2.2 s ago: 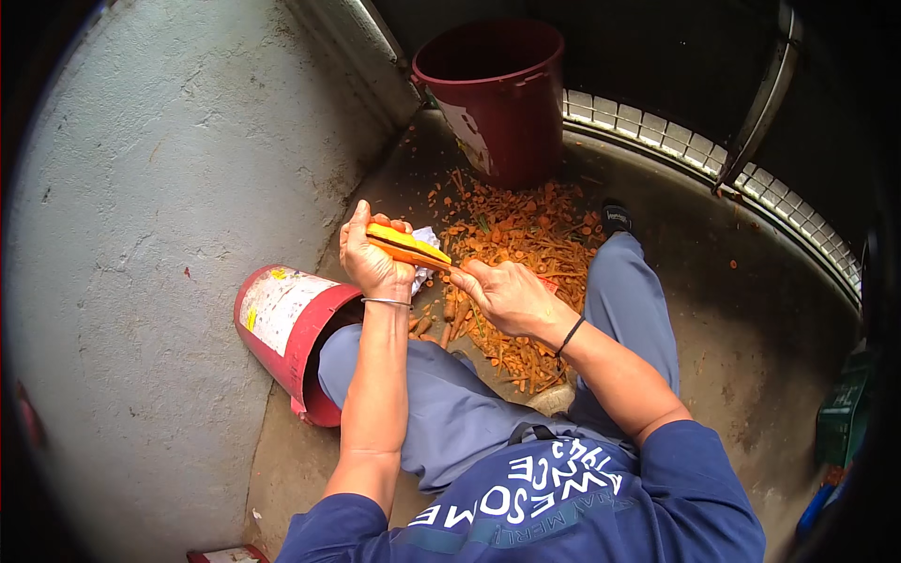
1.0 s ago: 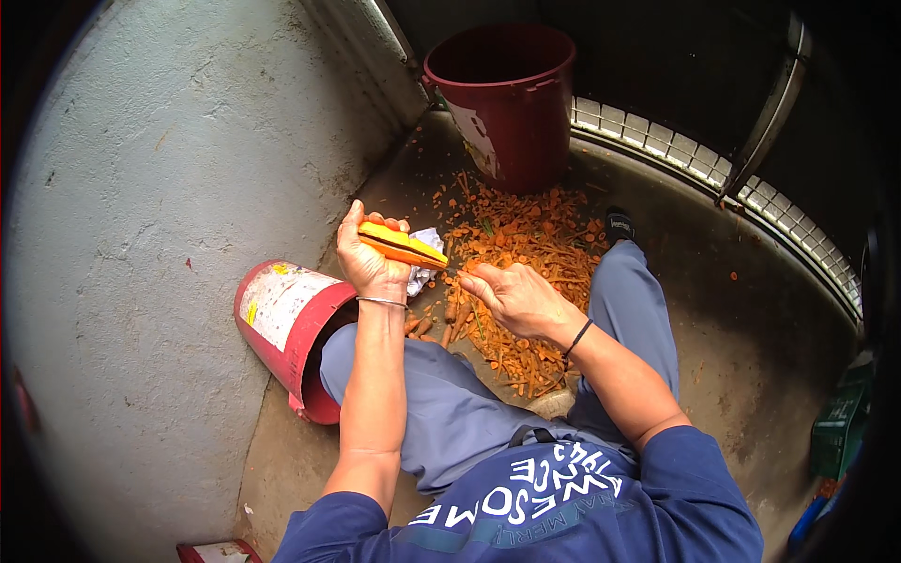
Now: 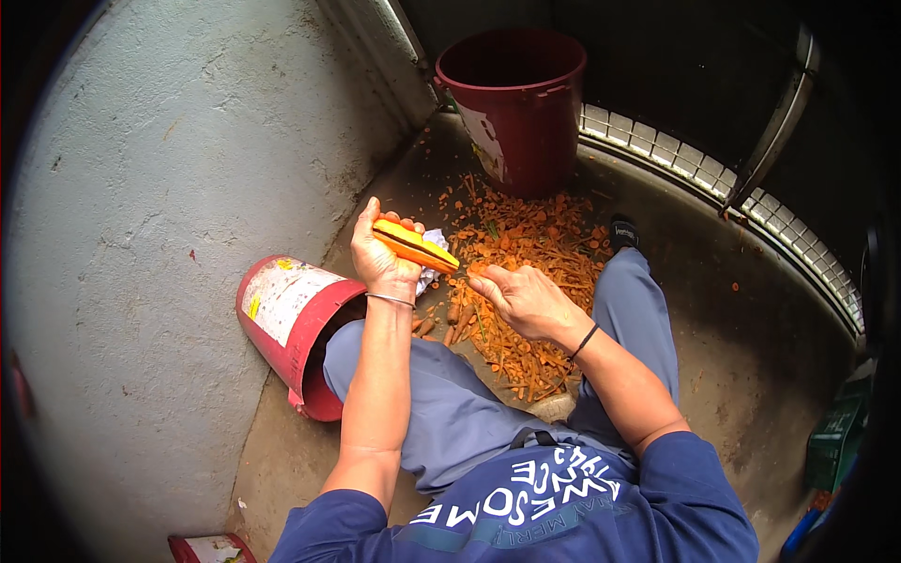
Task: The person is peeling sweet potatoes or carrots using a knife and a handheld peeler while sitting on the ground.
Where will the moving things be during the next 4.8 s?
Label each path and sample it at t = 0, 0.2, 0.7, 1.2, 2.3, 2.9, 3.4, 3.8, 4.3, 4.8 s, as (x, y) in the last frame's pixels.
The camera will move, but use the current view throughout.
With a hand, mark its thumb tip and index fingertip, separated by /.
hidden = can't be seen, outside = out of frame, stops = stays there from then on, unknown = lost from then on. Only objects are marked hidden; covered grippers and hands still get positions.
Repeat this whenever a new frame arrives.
left hand: (371, 198)/(378, 214) (372, 198)/(378, 212) (368, 197)/(374, 213) (346, 206)/(372, 215) (363, 210)/(387, 216) (361, 210)/(385, 217) (361, 212)/(384, 218) (369, 209)/(390, 218) (386, 204)/(404, 219) (391, 203)/(406, 219)

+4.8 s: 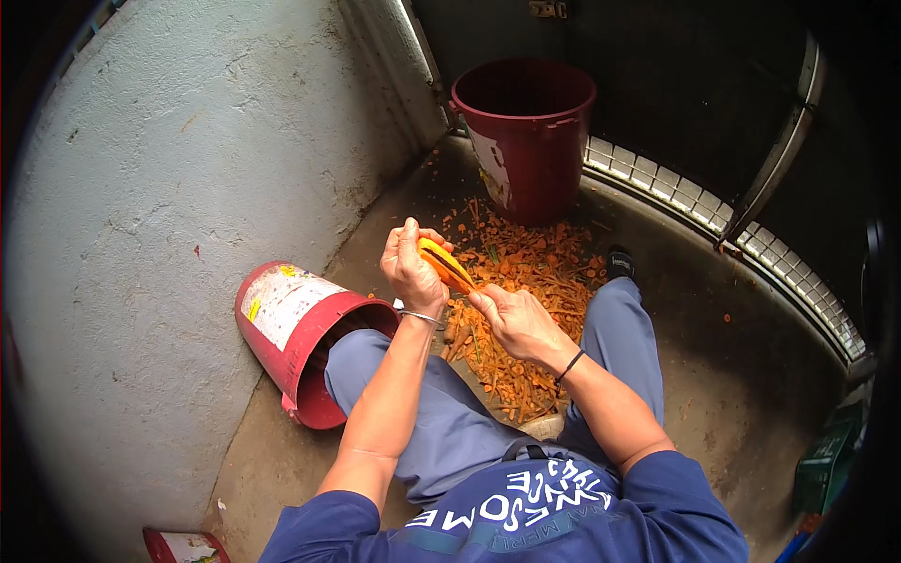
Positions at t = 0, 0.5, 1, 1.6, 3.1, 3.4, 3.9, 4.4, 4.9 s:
peeled orange carrot: (443, 263) (443, 263) (442, 265) (445, 265) (440, 263) (434, 263) (430, 265) stops
left hand: (407, 220)/(420, 235) (413, 218)/(424, 238) (402, 218)/(413, 236) (411, 223)/(424, 242) (409, 215)/(418, 233) (399, 217)/(407, 234) (390, 220)/(399, 228) stops

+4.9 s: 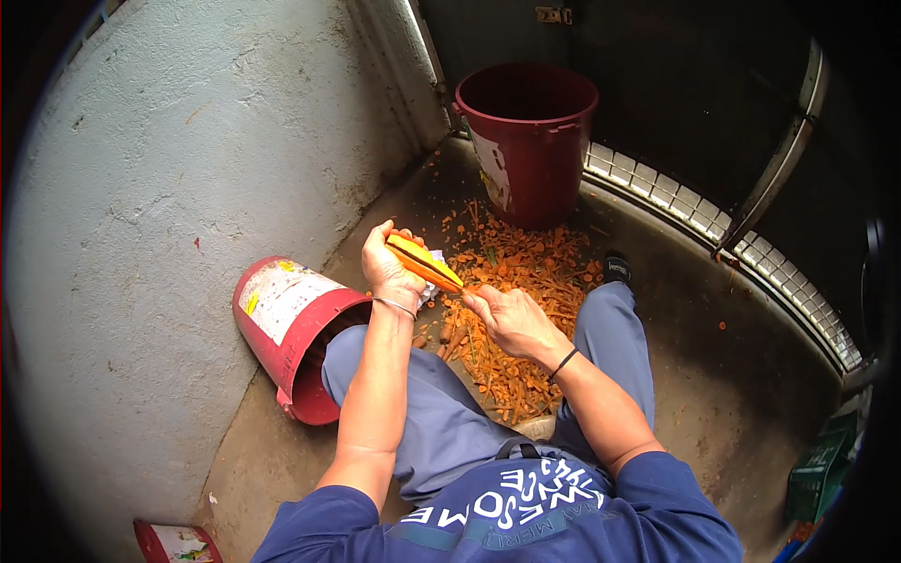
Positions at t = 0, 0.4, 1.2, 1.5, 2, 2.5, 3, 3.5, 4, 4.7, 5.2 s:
peeled orange carrot: (424, 263) (403, 256) (414, 260) (416, 261) (426, 263) (432, 265) (439, 271) stops
left hand: (388, 220)/(394, 230) (367, 219)/(374, 227) (374, 208)/(390, 224) (379, 207)/(395, 224) (400, 209)/(414, 224) (405, 211)/(417, 226) (423, 214)/(431, 229) (413, 215)/(424, 231) (425, 217)/(432, 231) (424, 219)/(421, 234) (423, 218)/(420, 232)

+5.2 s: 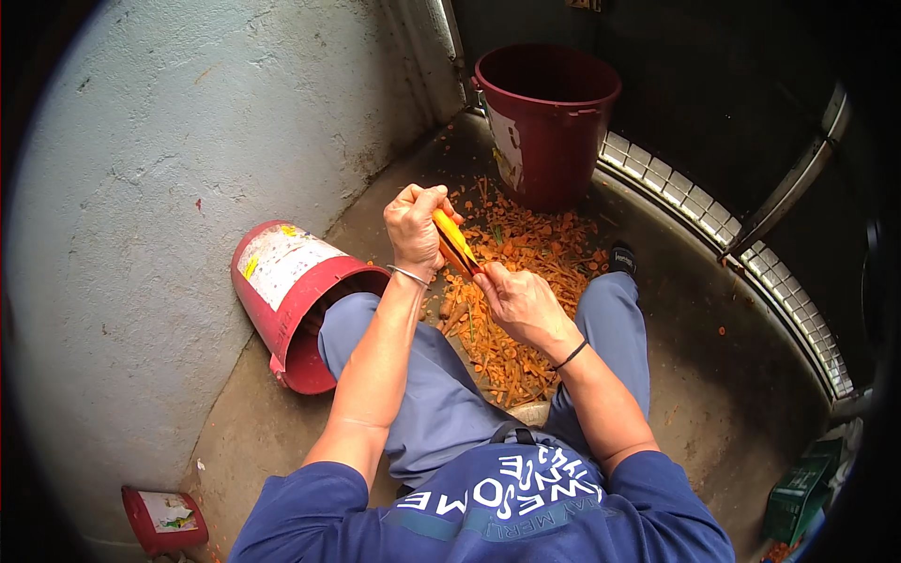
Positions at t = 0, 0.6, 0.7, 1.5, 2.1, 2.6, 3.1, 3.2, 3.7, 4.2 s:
peeled orange carrot: (455, 242) (456, 241) (456, 242) (445, 239) (408, 219) (441, 245) (449, 245) stops
small red-handled knife: (480, 270) (483, 267) (484, 267) (482, 272) (502, 263) (477, 256) stops
left hand: (437, 186)/(433, 201) (437, 187)/(433, 198) (437, 188)/(432, 200) (422, 186)/(417, 199) (363, 176)/(370, 186) (401, 184)/(420, 181) (411, 184)/(429, 179) (411, 184)/(428, 179) (418, 184)/(436, 177) (425, 188)/(443, 172)
right hand: (480, 277)/(495, 283) (484, 277)/(499, 283) (484, 276)/(499, 282) (484, 281)/(501, 286) (508, 273)/(522, 276) (481, 269)/(488, 269) stops

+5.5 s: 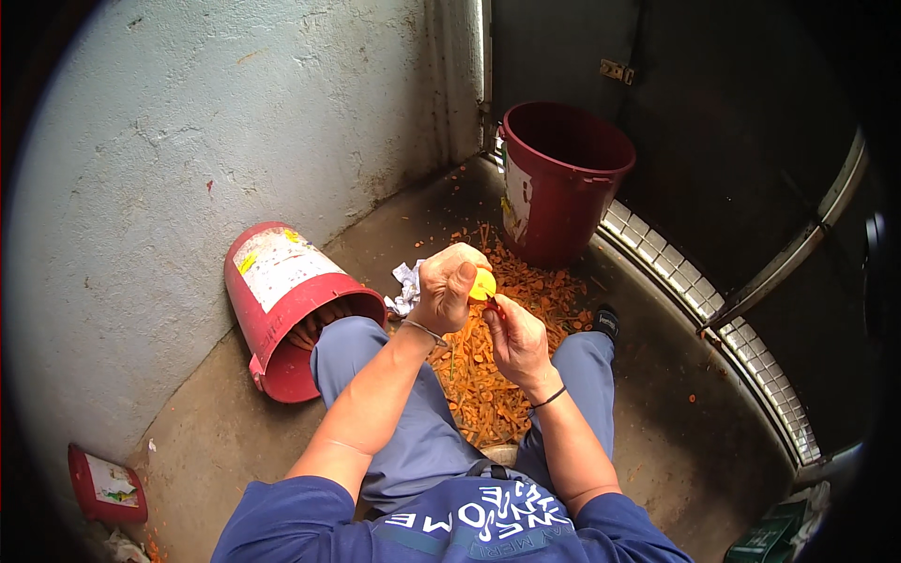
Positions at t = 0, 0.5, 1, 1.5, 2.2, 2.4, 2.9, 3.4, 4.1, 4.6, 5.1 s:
peeled orange carrot: (480, 284) (476, 280) (472, 274) (459, 261) (461, 261) (470, 264) (477, 266) (454, 265) (449, 270) (467, 278) (476, 284)
small red-handled knife: (498, 308) (498, 306) (500, 305) (499, 301) (488, 305) (488, 307) (488, 304) (475, 309) (496, 302) (498, 313) (503, 307)
left hand: (469, 265)/(484, 272) (468, 259)/(476, 267) (460, 255)/(466, 260) (445, 240)/(459, 246) (440, 241)/(460, 249) (448, 247)/(468, 253) (455, 249)/(474, 256) (425, 241)/(454, 247) (410, 222)/(440, 236) (436, 222)/(468, 248) (447, 230)/(470, 267)
right hand: (488, 314)/(492, 299) (494, 313)/(496, 302) (501, 315)/(503, 305) (501, 314)/(503, 299) (484, 320)/(489, 300) (483, 319)/(488, 299) (486, 317)/(491, 301) (476, 322)/(480, 314) (489, 309)/(495, 302) (476, 315)/(498, 323) (483, 319)/(503, 297)

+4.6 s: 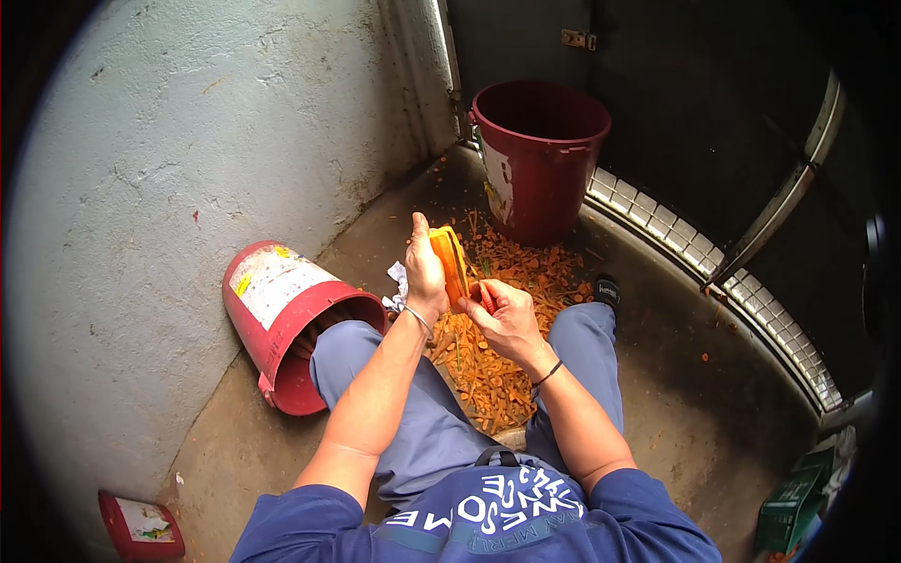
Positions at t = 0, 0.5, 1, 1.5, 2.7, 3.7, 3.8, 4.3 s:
peeled orange carrot: (449, 266) (459, 270) (463, 270) (466, 270) (470, 274) (440, 268) (432, 267) (426, 269)
small red-handled knife: (486, 296) (489, 290) (493, 289) (492, 290) (492, 284) (548, 272) (561, 276) (579, 288)
thin carrot slice: hidden hidden hidden hidden hidden (516, 271) (527, 273) (537, 281)
left hand: (410, 215)/(447, 236) (421, 221)/(451, 254) (424, 220)/(457, 254) (433, 225)/(461, 251) (437, 226)/(467, 251) (411, 227)/(446, 237) (406, 231)/(438, 237) (399, 235)/(427, 238)
right hand: (463, 302)/(487, 306) (472, 304)/(488, 280) (477, 307)/(491, 276) (474, 301)/(492, 293) (481, 304)/(503, 301) (519, 279)/(524, 269) (530, 280)/(534, 265) (537, 293)/(550, 269)

